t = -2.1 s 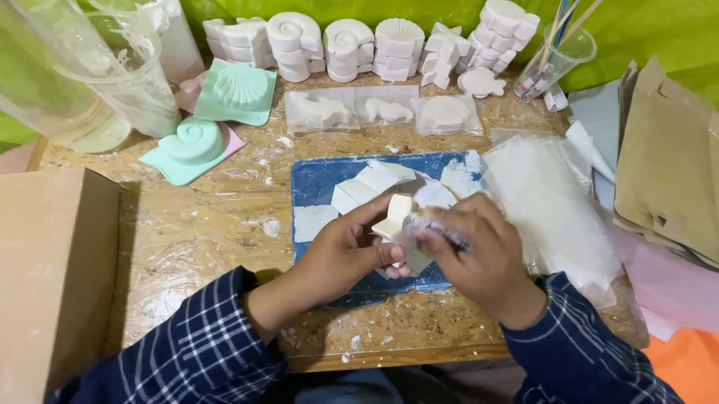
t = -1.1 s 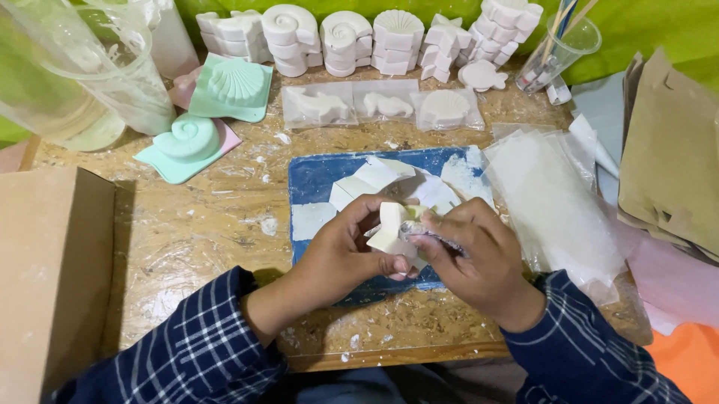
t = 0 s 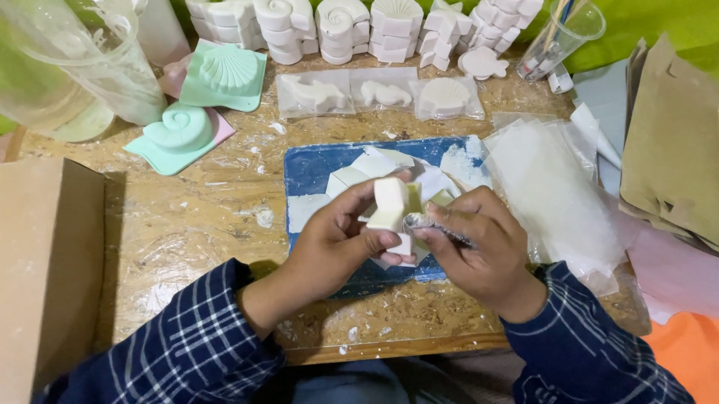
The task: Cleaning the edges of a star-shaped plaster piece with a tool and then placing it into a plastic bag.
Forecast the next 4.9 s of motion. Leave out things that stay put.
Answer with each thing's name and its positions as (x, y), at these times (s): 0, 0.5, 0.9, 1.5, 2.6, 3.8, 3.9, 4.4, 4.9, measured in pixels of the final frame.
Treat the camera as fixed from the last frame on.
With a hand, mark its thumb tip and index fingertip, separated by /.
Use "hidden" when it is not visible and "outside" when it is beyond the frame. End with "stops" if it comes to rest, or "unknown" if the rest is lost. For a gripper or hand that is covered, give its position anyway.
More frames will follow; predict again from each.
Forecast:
white star-shaped plaster piece: (391, 213) (395, 216) (389, 204) (391, 213) (398, 222) (398, 226) (400, 228) stops
plaster-crusted metal cutter: (436, 228) (426, 232) (423, 228) (445, 217) (447, 208) (435, 224) (442, 223) (430, 226) (438, 231)
left hand: (403, 235)/(397, 176) (410, 240)/(407, 178) (394, 234)/(398, 172) (398, 244)/(389, 192) (404, 256)/(399, 201) (396, 248)/(402, 209) (388, 247)/(400, 209) (387, 244)/(400, 207) (388, 249)/(406, 210)
right hand: (429, 223)/(427, 206) (427, 230)/(427, 213) (421, 233)/(432, 215) (427, 218)/(439, 197) (432, 212)/(446, 192) (423, 234)/(437, 210) (427, 224)/(441, 203) (423, 232)/(436, 210) (423, 234)/(437, 213)

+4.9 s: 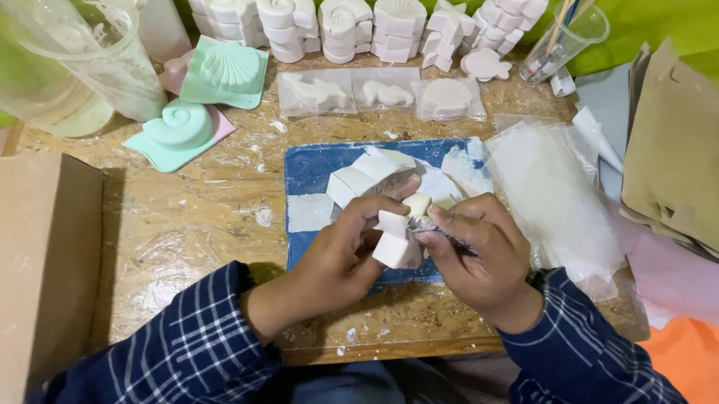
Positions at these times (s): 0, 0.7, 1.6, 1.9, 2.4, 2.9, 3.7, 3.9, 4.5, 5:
white star-shaped plaster piece: (399, 232) (396, 229) (397, 232) (397, 230) (389, 216) (391, 216) (382, 207) (384, 207) (381, 188) (374, 200)
plaster-crusted metal cutter: (438, 232) (447, 221) (436, 230) (437, 228) (418, 247) (449, 230) (420, 243) (433, 233) (475, 179) (423, 223)
left hand: (387, 249)/(406, 210) (395, 250)/(400, 205) (394, 249)/(403, 212) (394, 248)/(403, 209) (389, 242)/(388, 199) (392, 243)/(390, 200) (383, 231)/(376, 190) (385, 230)/(380, 188) (365, 204)/(382, 164) (337, 187)/(382, 168)
right hand: (423, 235)/(437, 214) (432, 224)/(448, 202) (430, 239)/(444, 216) (428, 235)/(442, 212) (418, 249)/(428, 232) (429, 238)/(442, 215) (413, 251)/(424, 227) (423, 240)/(433, 216) (473, 186)/(483, 164) (409, 230)/(426, 203)

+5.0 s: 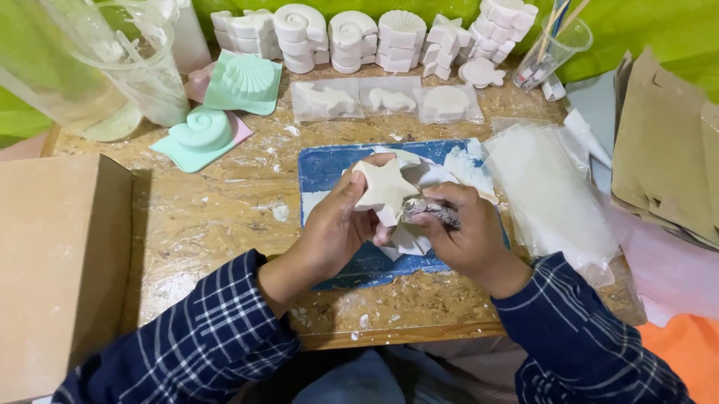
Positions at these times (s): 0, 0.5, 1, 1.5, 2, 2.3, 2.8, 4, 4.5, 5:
white star-shaped plaster piece: (385, 189) (384, 195) (383, 194) (385, 192) (386, 196) (388, 199) (393, 204) (388, 204) (384, 199) (381, 194)
plaster-crusted metal cutter: (430, 210) (428, 214) (422, 219) (428, 213) (425, 216) (411, 227) (410, 229) (432, 215) stops
left hand: (353, 176)/(391, 161) (353, 180)/(388, 161) (352, 182)/(388, 165) (356, 187)/(390, 166) (361, 192)/(393, 172) (365, 198)/(398, 174) (375, 200)/(405, 174) (363, 202)/(394, 171) (357, 197)/(389, 165) (352, 194)/(381, 160)
right hand: (418, 216)/(432, 192) (413, 210)/(420, 200) (410, 220)/(419, 205) (416, 212)/(421, 199) (413, 216)/(420, 205) (401, 227)/(411, 219) (407, 230)/(412, 219) (424, 213)/(428, 203) stops

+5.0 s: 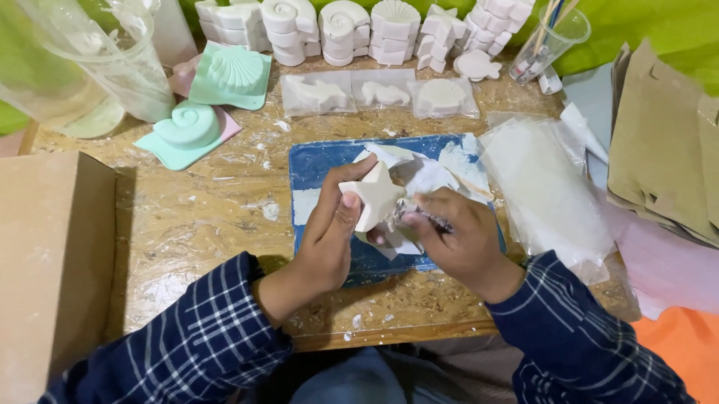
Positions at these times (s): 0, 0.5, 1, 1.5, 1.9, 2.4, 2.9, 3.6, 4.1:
white star-shaped plaster piece: (372, 195) (372, 193) (373, 195) (354, 171) (361, 180) (390, 169) (444, 99) (417, 116) (416, 118)
plaster-crusted metal cutter: (424, 215) (414, 224) (414, 224) (469, 147) stops
thin flat sanding stick: (472, 186) (472, 186) (472, 186) (461, 178) (454, 174) (483, 106) (506, 101) (429, 137) (432, 134)
left hand: (341, 195)/(372, 160) (339, 193)/(367, 159) (338, 194)/(367, 158) (320, 168)/(346, 149) (357, 199)/(357, 153) (402, 201)/(386, 138) (452, 150)/(456, 56) (424, 143)/(414, 86) (419, 144)/(413, 96)
right hand: (414, 214)/(418, 203) (401, 223)/(410, 212) (401, 221)/(412, 212) (470, 154)/(467, 135) (456, 180)/(453, 172) (498, 123)/(497, 114) (513, 120)/(520, 97) (456, 149)/(449, 141) (458, 147)/(451, 135)

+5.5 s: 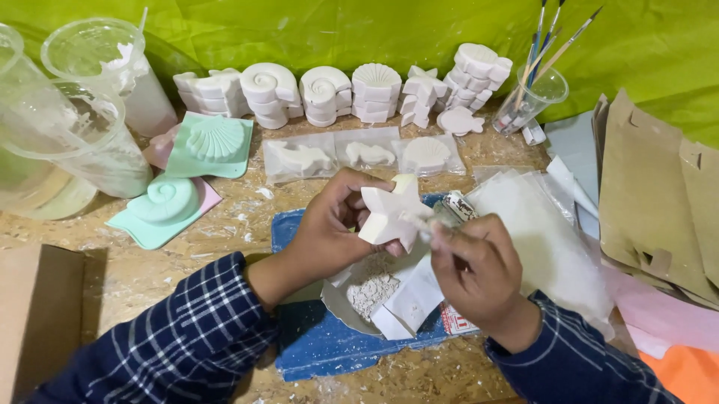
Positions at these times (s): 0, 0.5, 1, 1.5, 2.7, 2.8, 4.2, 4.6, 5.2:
thin flat sanding stick: (419, 223) (417, 225) (449, 209) (434, 213) (417, 227) (432, 204) (414, 229) (425, 216) (425, 217)
left hand: (404, 243)/(390, 183) (399, 243)/(388, 178) (403, 242)/(403, 195) (405, 246)/(401, 189) (404, 246)/(403, 186) (402, 246)/(405, 185) (385, 225)/(390, 174) (388, 230)/(395, 177) (390, 233)/(395, 178)
right hand: (445, 237)/(436, 231) (444, 237)/(437, 237) (454, 222)/(453, 218) (454, 224)/(446, 220) (446, 236)/(432, 233) (458, 218)/(447, 215) (436, 238)/(434, 227) (432, 240)/(434, 229) (439, 238)/(445, 221)

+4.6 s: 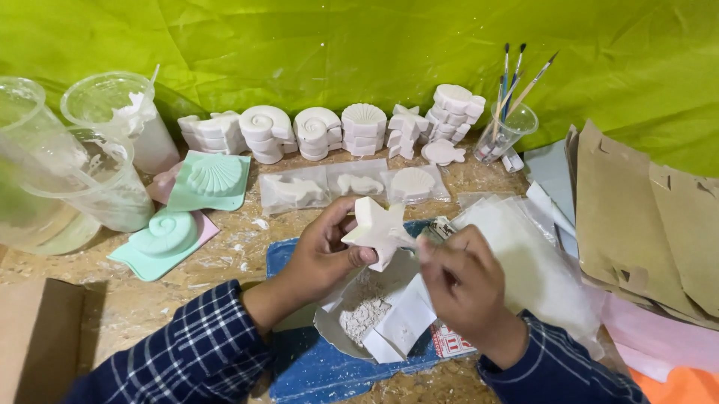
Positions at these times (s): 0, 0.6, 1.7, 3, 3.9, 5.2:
white star-shaped plaster piece: (379, 230) (380, 233) (370, 218) (363, 241) (367, 249) (366, 252)
thin flat sanding stick: (409, 240) (410, 241) (394, 251) (382, 240) (380, 243) (379, 237)
left hand: (374, 253)/(379, 205) (375, 257)/(380, 206) (377, 240)/(359, 191) (351, 215)/(379, 243) (352, 229)/(368, 254) (358, 232)/(372, 253)
right hand: (417, 263)/(417, 253) (424, 261)/(427, 244) (416, 266)/(408, 265) (398, 254)/(388, 249) (400, 256)/(393, 258) (406, 249)/(396, 251)

